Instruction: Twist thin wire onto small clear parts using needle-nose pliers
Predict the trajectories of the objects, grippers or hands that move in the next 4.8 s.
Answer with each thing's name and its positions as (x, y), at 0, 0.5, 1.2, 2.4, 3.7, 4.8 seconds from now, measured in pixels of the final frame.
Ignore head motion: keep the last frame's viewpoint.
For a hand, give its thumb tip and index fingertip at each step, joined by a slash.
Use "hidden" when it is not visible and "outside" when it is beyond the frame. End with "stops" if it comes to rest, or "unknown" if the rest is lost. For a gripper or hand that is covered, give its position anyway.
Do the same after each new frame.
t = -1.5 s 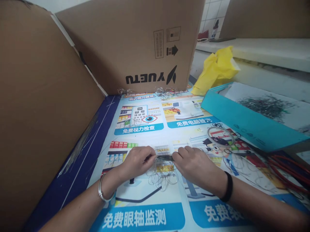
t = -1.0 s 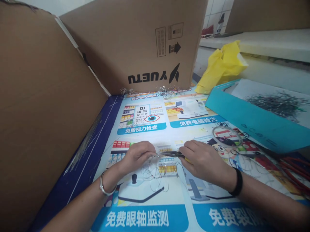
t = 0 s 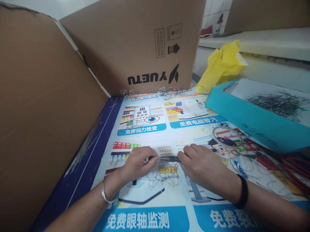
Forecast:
bunch of thin wires and clear parts: (157, 173) (163, 173) (162, 170) stops

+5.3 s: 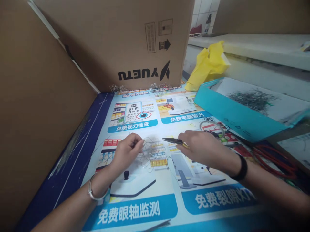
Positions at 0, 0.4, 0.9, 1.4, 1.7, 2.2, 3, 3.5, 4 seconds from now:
yellow-handled needle-nose pliers: (176, 141) (180, 154) (176, 154) (172, 150) (171, 148) (173, 140) (171, 140) (168, 148) (171, 152)
bunch of thin wires and clear parts: (150, 151) (148, 151) (148, 152) (149, 157) (149, 161) (149, 160) (151, 160) (152, 164) (149, 163)
left hand: (143, 141)/(141, 145) (143, 141)/(141, 143) (143, 142)/(142, 144) (145, 144)/(144, 147) (146, 146)/(147, 148) (146, 146)/(147, 147) (148, 144)/(149, 146) (154, 151)/(153, 160) (149, 149)/(148, 157)
right hand: (179, 144)/(183, 143) (184, 156)/(187, 153) (188, 152)/(188, 159) (186, 148)/(185, 153) (183, 146)/(182, 150) (184, 139)/(183, 142) (182, 138)/(182, 142) (179, 145)/(180, 149) (177, 155)/(178, 152)

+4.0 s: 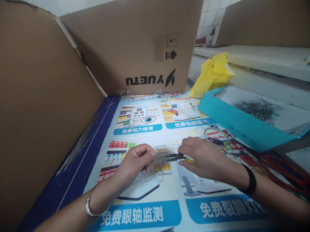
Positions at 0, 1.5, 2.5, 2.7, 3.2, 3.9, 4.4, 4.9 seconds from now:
yellow-handled needle-nose pliers: (176, 157) (175, 152) (173, 153) (170, 156) (171, 151) (167, 152) stops
left hand: (155, 152)/(154, 160) (154, 151)/(154, 156) (152, 151)/(151, 156) (154, 154)/(153, 160) (147, 145)/(148, 147) (151, 149)/(153, 152) stops
right hand: (182, 160)/(183, 157) (177, 158)/(177, 154) (173, 158)/(176, 160) (170, 161)/(175, 163) (172, 154)/(176, 157) stops

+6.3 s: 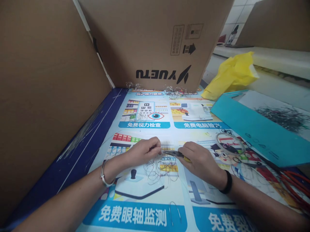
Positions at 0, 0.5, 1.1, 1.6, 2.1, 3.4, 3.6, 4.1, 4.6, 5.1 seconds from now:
yellow-handled needle-nose pliers: (176, 154) (176, 152) (176, 152) (181, 152) (176, 156) (175, 158) (175, 158) (176, 158) (181, 160) (176, 157)
bunch of thin wires and clear parts: (157, 168) (159, 168) (160, 169) (160, 168) (161, 170) (163, 173) (162, 172) (162, 170) (158, 164) (157, 165)
left hand: (160, 149)/(160, 152) (162, 152)/(165, 153) (163, 152)/(163, 155) (160, 151)/(162, 155) (162, 152)/(164, 156) (164, 154)/(164, 162) (164, 155)/(165, 161) (164, 153)/(165, 157) (161, 147)/(162, 151) (162, 150)/(165, 152)
right hand: (179, 155)/(181, 156) (178, 155)/(180, 155) (178, 155)/(179, 155) (183, 155)/(182, 154) (185, 154)/(184, 157) (182, 157)/(183, 160) (182, 159)/(182, 161) (184, 159)/(183, 160) (188, 157)/(186, 158) (185, 157)/(184, 160)

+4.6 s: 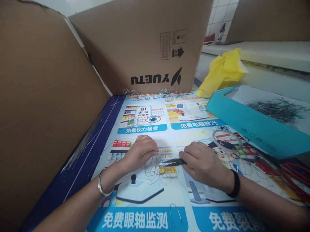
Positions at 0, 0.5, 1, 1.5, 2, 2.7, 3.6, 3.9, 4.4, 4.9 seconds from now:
yellow-handled needle-nose pliers: (177, 162) (173, 158) (173, 157) (172, 157) (170, 156) (171, 155) (172, 158) stops
bunch of thin wires and clear parts: (155, 168) (154, 168) (157, 170) (160, 169) (158, 168) (156, 168) (159, 173) (160, 174) stops
left hand: (156, 150)/(158, 154) (158, 153)/(161, 155) (160, 156)/(163, 156) (157, 157)/(161, 159) (159, 156)/(160, 158) (155, 154)/(159, 157) (157, 160)/(163, 163) (159, 162)/(165, 166) (159, 162)/(165, 163) (161, 164)/(166, 167)

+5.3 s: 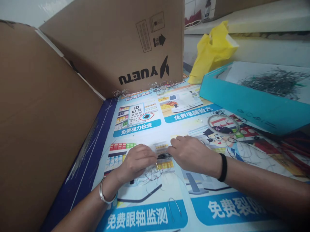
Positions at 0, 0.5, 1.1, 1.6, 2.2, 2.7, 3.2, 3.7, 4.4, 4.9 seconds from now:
yellow-handled needle-nose pliers: (166, 155) (166, 155) (167, 155) (166, 154) (165, 155) (164, 153) (171, 154) (174, 159) (172, 148) (163, 145)
bunch of thin wires and clear parts: (153, 173) (151, 173) (154, 171) (154, 172) (152, 172) (153, 172) (151, 167) (147, 168) (149, 169) (154, 169)
left hand: (153, 162)/(159, 164) (151, 160)/(157, 163) (150, 159)/(157, 161) (152, 161)/(159, 162) (152, 161)/(159, 164) (152, 164)/(162, 166) (150, 156)/(156, 157) (148, 156)/(152, 158) (143, 149)/(145, 152) (146, 151)/(148, 155)
right hand: (175, 152)/(175, 154) (177, 152)/(175, 155) (177, 151)/(176, 153) (176, 150)/(175, 153) (175, 152)/(173, 155) (174, 149)/(173, 152) (178, 154)/(179, 154) (181, 160)/(182, 161) (173, 154)/(177, 156) (162, 155)/(163, 153)

